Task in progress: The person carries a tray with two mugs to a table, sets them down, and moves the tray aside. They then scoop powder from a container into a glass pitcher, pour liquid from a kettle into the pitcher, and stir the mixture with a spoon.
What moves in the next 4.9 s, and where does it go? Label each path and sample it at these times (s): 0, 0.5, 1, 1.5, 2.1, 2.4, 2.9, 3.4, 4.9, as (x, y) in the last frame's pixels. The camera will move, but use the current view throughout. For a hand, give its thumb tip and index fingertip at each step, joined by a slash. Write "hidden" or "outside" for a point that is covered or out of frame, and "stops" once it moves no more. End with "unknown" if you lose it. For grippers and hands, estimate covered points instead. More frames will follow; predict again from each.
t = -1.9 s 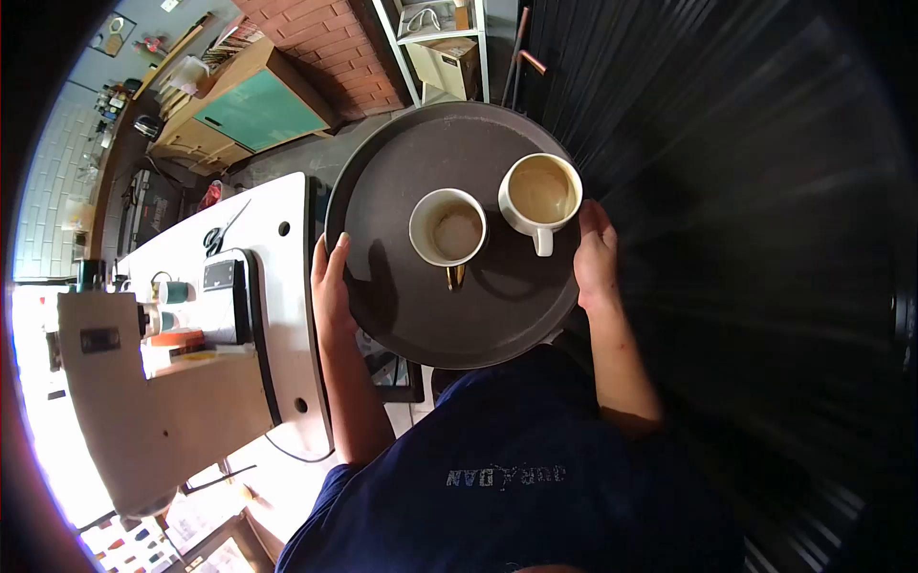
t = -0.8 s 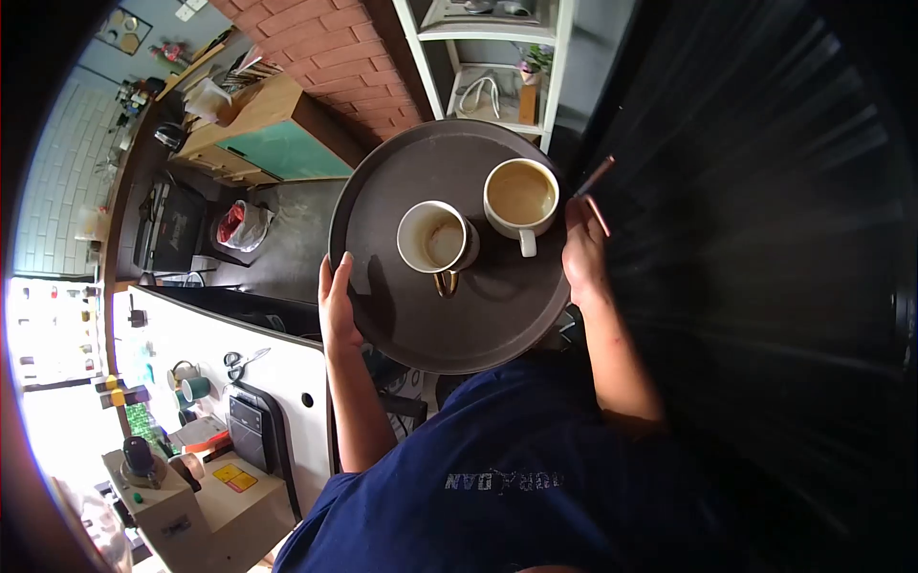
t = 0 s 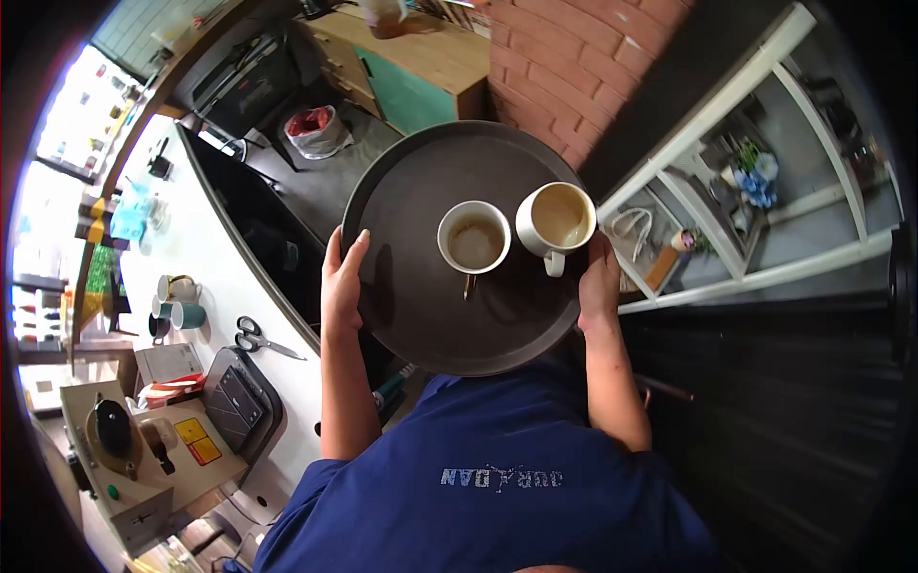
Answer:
round dark brown tray: (468, 248) (429, 165) (337, 128) (236, 161) (211, 201) (211, 206) (209, 213) (203, 221) (204, 224)
wide cream mug: (555, 221) (485, 103) (358, 54) (228, 104) (188, 163) (185, 172) (184, 177) (179, 185) (163, 191)
white mug with gold handle: (473, 238) (419, 131) (317, 92) (211, 141) (184, 184) (183, 192) (182, 200) (176, 208) (165, 215)
left hand: (363, 230)/(361, 218) (332, 162)/(331, 163) (259, 153)/(259, 161) (184, 207)/(188, 211) (184, 242)/(197, 260) (185, 247)/(198, 264) (185, 255)/(197, 272) (182, 255)/(192, 276) (185, 217)/(190, 220)
right hand: (599, 230)/(588, 222) (529, 107)/(513, 112) (398, 46)/(388, 58) (256, 87)/(251, 100) (194, 148)/(197, 159) (190, 158)/(194, 169) (192, 163)/(195, 174) (186, 170)/(189, 177) (173, 183)/(178, 186)

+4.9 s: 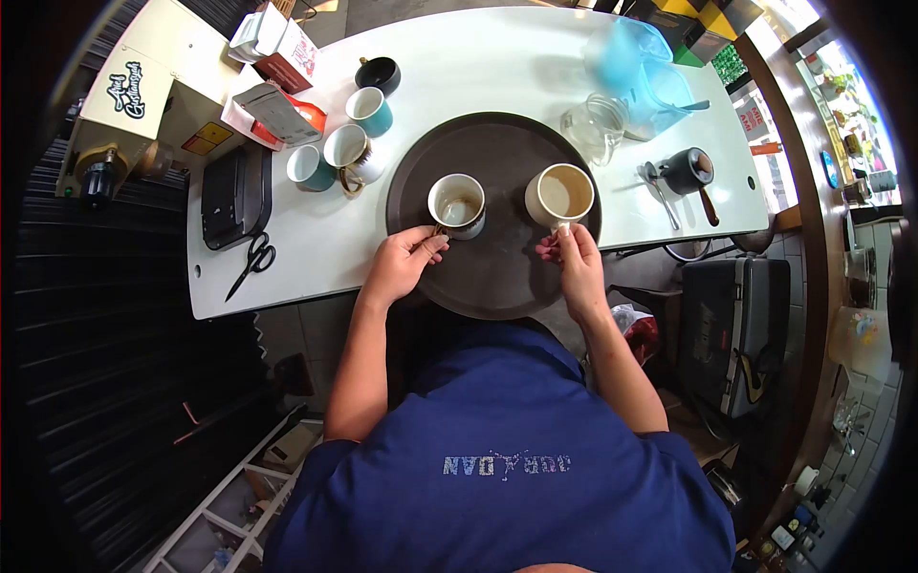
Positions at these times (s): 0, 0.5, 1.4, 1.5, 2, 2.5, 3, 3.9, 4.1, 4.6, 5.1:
round dark brown tray: (493, 215) (493, 215) (493, 215) (493, 215) (493, 215) (493, 215) (492, 217) (459, 214) (450, 247) (419, 389) (455, 528)
wide cream mug: (559, 196) (465, 80) (421, 74) stops
white mug with gold handle: (456, 205) (444, 204) (420, 211) (399, 217) (308, 233) (304, 220) (303, 213) stops
left hand: (442, 236)/(447, 233) (419, 233)/(420, 226) (443, 230)/(424, 236) (421, 235)/(406, 242) (323, 236)/(325, 255) (318, 224)/(320, 239) (319, 224)/(293, 242) (360, 262)/(377, 281) (348, 311)/(365, 311) (362, 488)/(375, 487) outside
right hand: (564, 223)/(550, 230) (485, 95)/(477, 107) (436, 77)/(433, 90) (435, 78)/(431, 90) (436, 79)/(433, 91) (433, 79)/(434, 92) (490, 120)/(502, 109) (479, 99)/(489, 92) (480, 134)/(487, 127) (407, 303)/(415, 302) (432, 511)/(427, 499)

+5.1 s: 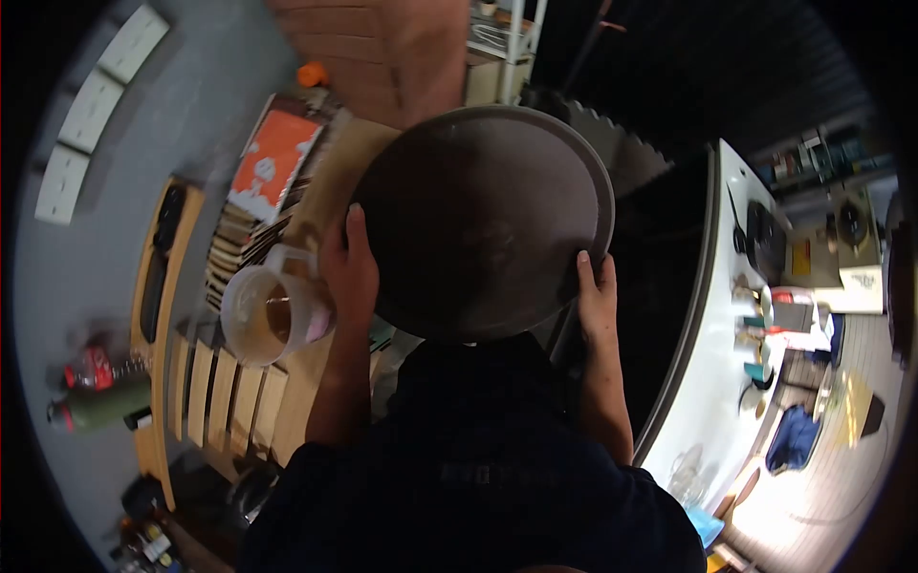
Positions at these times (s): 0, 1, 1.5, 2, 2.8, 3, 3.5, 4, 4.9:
round dark brown tray: (480, 223) (396, 205) (386, 202) (382, 203) (379, 196) (379, 196) (379, 196) hidden hidden
left hand: (358, 205)/(362, 206) (352, 235)/(331, 245) (343, 226)/(331, 233) (346, 227)/(320, 244) (415, 172)/(413, 166) (473, 191)/(472, 185) (679, 285)/(676, 278) (727, 375)/(724, 372) (721, 444)/(718, 441)
right hand: (583, 247)/(577, 243) (420, 142)/(427, 129) (401, 146)/(411, 123) (396, 148)/(406, 125) (537, 163)/(540, 158) (583, 232)/(588, 226) (706, 384)/(710, 380) (716, 454)/(719, 455) (676, 552)/(675, 555)

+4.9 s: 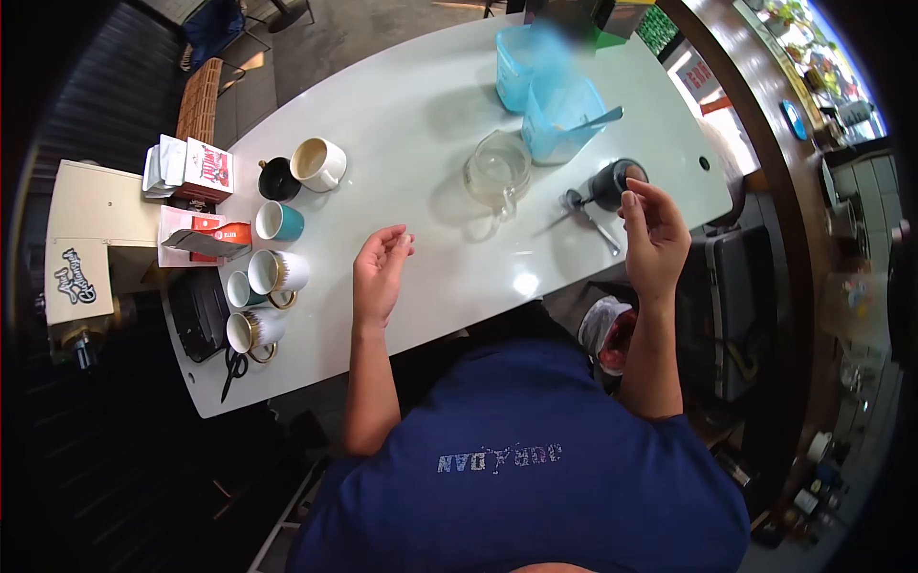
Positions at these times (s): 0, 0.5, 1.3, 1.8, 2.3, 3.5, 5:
small glass pitcher: (496, 169) (496, 169) (496, 170) (490, 166) (482, 157) (486, 176) (523, 197)
large metal spoon: (591, 123) (592, 120) (587, 114) (610, 102) (586, 96) (590, 109) (593, 122)
black gooseneck kettle: (615, 183) (615, 183) (615, 183) (615, 183) (615, 183) (615, 183) (634, 180)
left hand: (405, 236)/(405, 227) (506, 213)/(497, 211) (505, 202)/(508, 211) (478, 189)/(483, 203) (465, 177)/(468, 196) (466, 197)/(467, 214) (505, 220)/(504, 239)
right hand: (626, 193)/(630, 179) (607, 119)/(608, 107) (618, 102)/(613, 105) (663, 99)/(654, 101) (688, 108)/(668, 99) (633, 99)/(625, 98) (649, 203)/(639, 220)

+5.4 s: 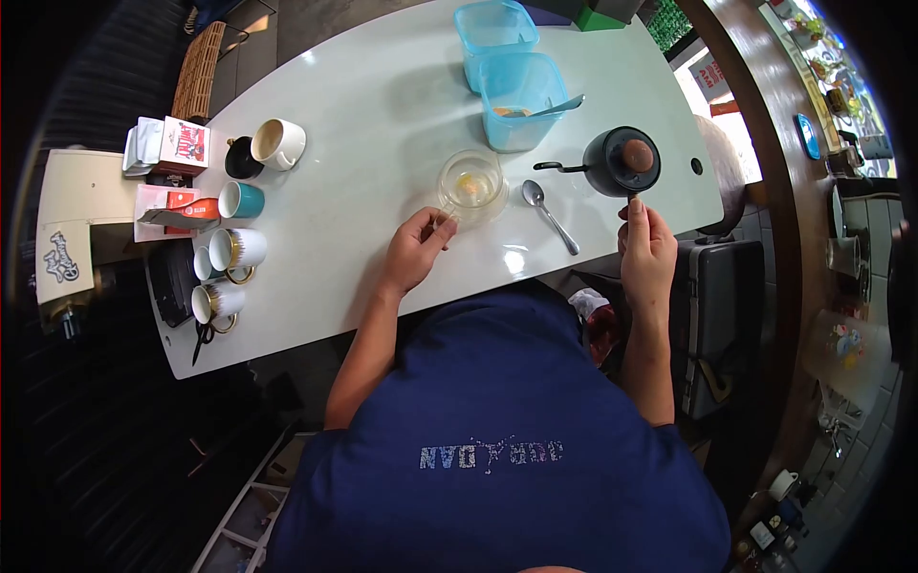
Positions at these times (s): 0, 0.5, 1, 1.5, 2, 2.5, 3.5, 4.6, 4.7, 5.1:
black gooseneck kettle: (621, 160) (595, 149) (582, 139) (579, 134) (574, 138) (575, 142) (582, 151) (600, 156) (600, 153) (589, 141)
left hand: (451, 218)/(452, 228) (445, 226)/(448, 223) (442, 226)/(447, 227) (444, 224)/(452, 238) (445, 224)/(450, 243) (449, 231)/(452, 249) (442, 223)/(449, 238) stops
right hand: (634, 199)/(617, 215) (608, 191)/(595, 204) (601, 185)/(589, 196) (599, 181)/(587, 193) (596, 187)/(585, 198) (597, 192)/(586, 198) (601, 202)/(593, 206) (620, 206)/(606, 215) (620, 202)/(607, 212) (609, 189)/(598, 198)

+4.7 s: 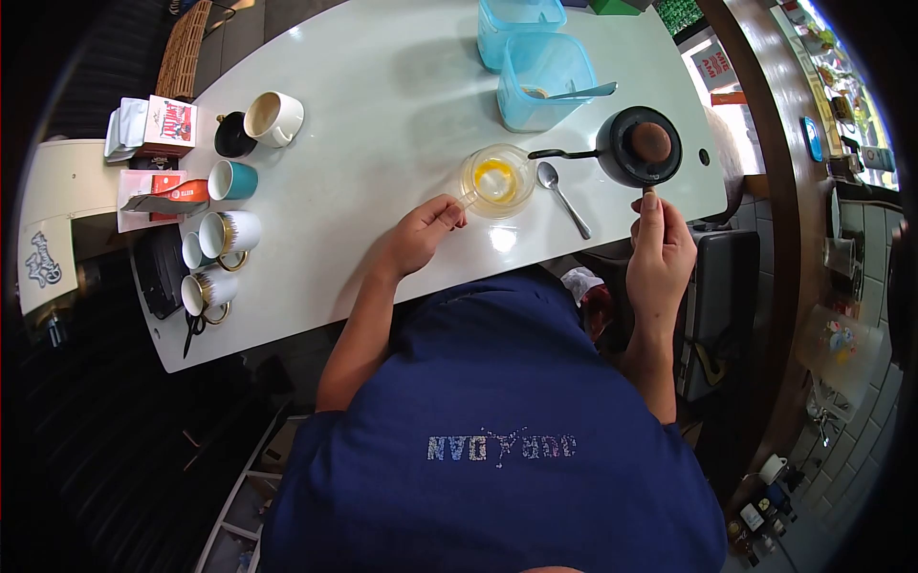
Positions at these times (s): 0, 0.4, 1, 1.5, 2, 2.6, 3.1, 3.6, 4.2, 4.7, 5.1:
black gooseneck kettle: (638, 146) (628, 133) (615, 133) (629, 137) (628, 158) (621, 141) (639, 159) (631, 166) stops
right hand: (650, 195)/(633, 202) (640, 181)/(624, 188) (629, 183)/(615, 188) (640, 186)/(625, 192) (638, 207)/(624, 210) (630, 190)/(618, 195) (661, 199)/(638, 208) (646, 191)/(628, 202) (644, 187)/(628, 196) (581, 222)/(593, 216) (588, 221)/(596, 219)

